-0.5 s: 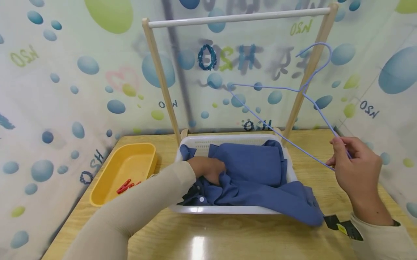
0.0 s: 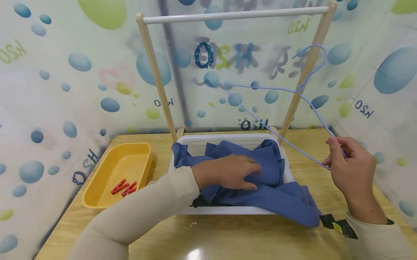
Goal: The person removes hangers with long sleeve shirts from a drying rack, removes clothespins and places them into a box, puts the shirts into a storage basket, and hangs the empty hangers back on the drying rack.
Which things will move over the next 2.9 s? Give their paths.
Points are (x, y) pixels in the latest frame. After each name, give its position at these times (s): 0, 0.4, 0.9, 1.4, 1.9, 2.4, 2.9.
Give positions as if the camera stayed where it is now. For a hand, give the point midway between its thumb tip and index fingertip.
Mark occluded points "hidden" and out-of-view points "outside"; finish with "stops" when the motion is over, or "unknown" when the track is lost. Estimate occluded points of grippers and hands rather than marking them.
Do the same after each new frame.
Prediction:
light blue wire hanger: (293, 110) (293, 109) (297, 108) (297, 108) (297, 108) (296, 108) (308, 67)
blue long sleeve shirt: (254, 181) (249, 168) (260, 173) (242, 179) (236, 172) (234, 173) (233, 174)
left hand: (255, 182) (269, 205) (250, 185) (218, 154) (203, 134) (193, 145) (184, 169)
right hand: (326, 140) (325, 140) (330, 140) (330, 140) (328, 140) (327, 140) (344, 96)

